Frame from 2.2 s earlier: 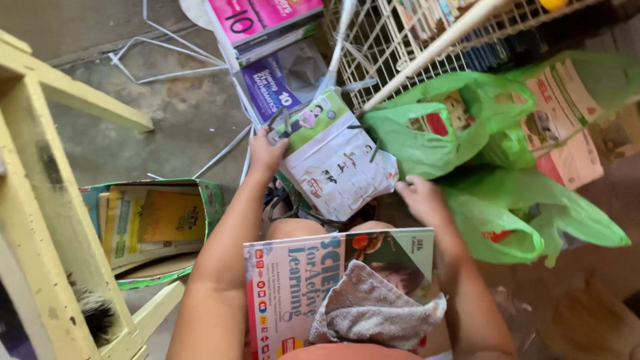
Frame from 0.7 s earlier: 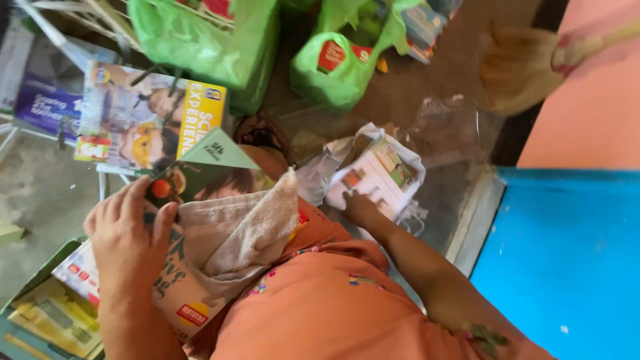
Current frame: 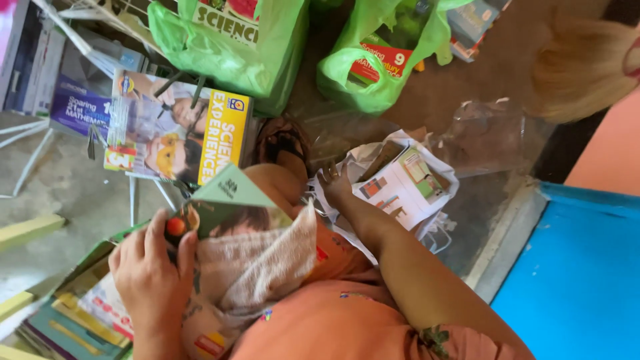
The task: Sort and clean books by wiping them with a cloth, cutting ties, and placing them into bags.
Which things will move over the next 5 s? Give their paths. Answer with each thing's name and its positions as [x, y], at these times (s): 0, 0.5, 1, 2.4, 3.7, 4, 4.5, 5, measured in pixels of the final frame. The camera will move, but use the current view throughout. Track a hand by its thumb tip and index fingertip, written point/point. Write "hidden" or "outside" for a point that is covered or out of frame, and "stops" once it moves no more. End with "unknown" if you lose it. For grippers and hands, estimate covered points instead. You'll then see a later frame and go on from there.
Science for Active Learning book: [205, 262] [208, 263] [202, 257] [205, 283] [231, 229] [254, 218] [242, 240] [244, 252]
pink cloth: hidden hidden hidden hidden hidden hidden [122, 167] [30, 327]
torn white and green paper cover: [403, 187] [403, 187] [474, 206] [400, 200] hidden hidden hidden hidden
white paper bag: [385, 190] [400, 191] [455, 214] [442, 206] stops
left hand: [190, 235]/[161, 214] [190, 238]/[158, 213] [180, 235]/[148, 213] [173, 259]/[133, 244] [183, 236]/[148, 225] [220, 219]/[182, 208] [208, 232]/[154, 217] [36, 341]/[8, 332]
right hand: [325, 188]/[320, 173] [354, 153]/[348, 157] [412, 199]/[417, 196] [294, 132]/[294, 129] [385, 165]/[386, 156] [380, 117]/[391, 114] [181, 143]/[175, 123] [116, 257]/[90, 250]

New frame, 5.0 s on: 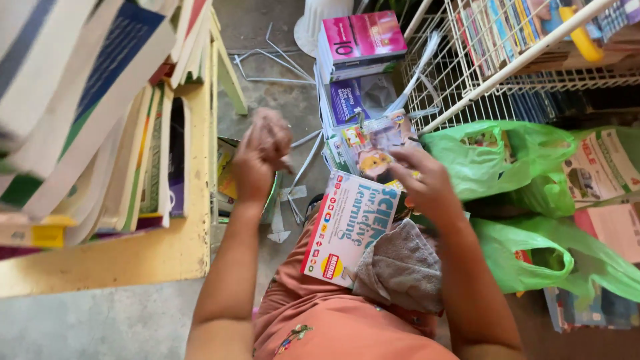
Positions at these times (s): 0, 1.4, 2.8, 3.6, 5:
stack of yellow Science Experiences books: [378, 148] [390, 154] [382, 144] [435, 169] [424, 201]
grey wiping cloth: [400, 268] [400, 268] [400, 268] [400, 268] [418, 274]
pink cloth: [270, 135] [278, 174] stops
left hand: [268, 143]/[270, 126] [339, 149]/[333, 136] [329, 162]/[330, 159] [338, 200]/[334, 159] [346, 217]/[338, 183]
right hand: [392, 167]/[386, 152] [416, 188]/[432, 194] [416, 159]/[430, 142] [512, 216]/[513, 173] [433, 296]/[441, 287]

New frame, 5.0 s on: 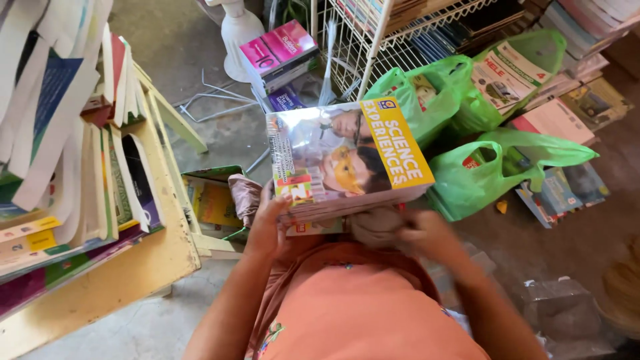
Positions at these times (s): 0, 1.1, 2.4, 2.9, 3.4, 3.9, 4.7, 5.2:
stack of yellow Science Experiences books: [348, 158] [350, 176] [348, 174] [333, 170] [339, 171] [338, 178] [350, 172] [345, 174]
grey wiping cloth: [378, 226] [347, 137] [290, 156] [354, 141] [399, 130] [414, 156] [292, 201] [388, 163]
left hand: [289, 196]/[277, 175] [297, 193]/[272, 170] [255, 186]/[228, 167] [340, 199]/[323, 165] [337, 193]/[321, 164] [308, 185]/[270, 153] [238, 167]/[240, 156] [276, 173]/[273, 152]
right hand: [399, 239]/[404, 230] [321, 149]/[320, 111] [263, 198]/[252, 167] [332, 168]/[328, 142] [391, 139]/[397, 116] [393, 188]/[401, 156] [272, 242]/[259, 220] [371, 186]/[373, 155]

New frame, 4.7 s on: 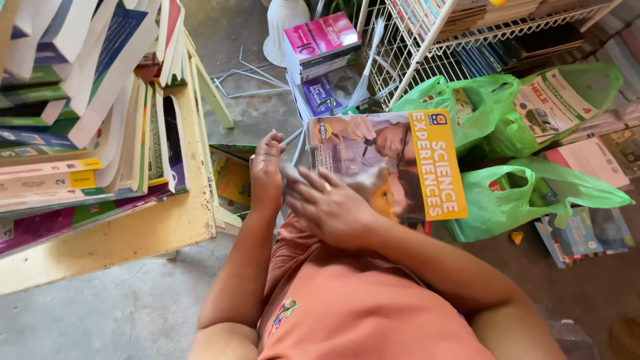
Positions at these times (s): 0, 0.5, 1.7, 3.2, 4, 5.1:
stack of yellow Science Experiences books: [385, 168] [379, 169] [377, 148] [377, 162] [374, 165] [381, 167]
grey wiping cloth: [325, 185] [425, 165] [424, 89] [427, 126] [424, 174] [408, 171]
left hand: [277, 144]/[279, 134] [312, 156]/[311, 136] [335, 208]/[316, 201] [378, 178]/[362, 147] [375, 179]/[356, 149] [350, 172]/[338, 142]
right hand: [299, 222]/[290, 199] [403, 185]/[411, 155] [415, 119]/[415, 96] [423, 151]/[422, 128] [414, 175]/[432, 150] [389, 196]/[387, 182]

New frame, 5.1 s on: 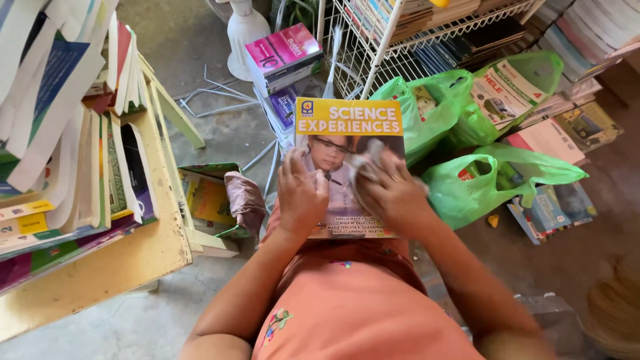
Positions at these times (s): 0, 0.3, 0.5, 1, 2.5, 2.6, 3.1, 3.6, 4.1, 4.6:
grey wiping cloth: [375, 170] [355, 108] [319, 110] [383, 202] [387, 160] [386, 161] [383, 164] [383, 164] [382, 161] [380, 159]
left hand: [319, 176]/[304, 148] [319, 177]/[303, 150] [317, 173]/[300, 147] [331, 172]/[326, 148] [295, 163]/[296, 148] [293, 153]/[295, 137] [296, 120]/[297, 112] [293, 118]/[295, 118] [291, 117]/[293, 114] [293, 124]/[294, 117]
right hand: [359, 197]/[356, 183] [320, 127]/[324, 119] [300, 134]/[302, 131] [338, 240]/[341, 225] [366, 195]/[368, 169] [368, 194]/[369, 164] [369, 193]/[369, 164] [369, 194]/[369, 166] [365, 193]/[367, 162] [359, 192]/[362, 161]

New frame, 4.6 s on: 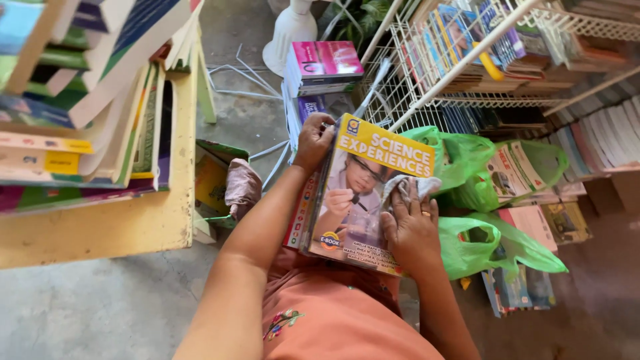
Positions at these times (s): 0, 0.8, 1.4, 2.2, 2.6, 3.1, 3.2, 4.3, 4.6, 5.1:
grey wiping cloth: [410, 192] [409, 192] [409, 191] [407, 188] [403, 188] [402, 188] [402, 187] [392, 187] stops
left hand: [331, 129]/[334, 123] [334, 127]/[335, 122] [334, 123]/[333, 123] [331, 131]/[331, 116] [335, 136]/[336, 124] [334, 134]/[339, 130] [333, 134]/[338, 130] [324, 144]/[331, 136] [322, 160]/[328, 151] [327, 159]/[326, 163]
right hand: [380, 216]/[390, 188] [381, 215]/[392, 187] [380, 215]/[391, 187] [379, 213]/[391, 186] [378, 212]/[383, 186] [371, 207]/[376, 181] [371, 207]/[375, 182] [366, 210]/[370, 182] stops

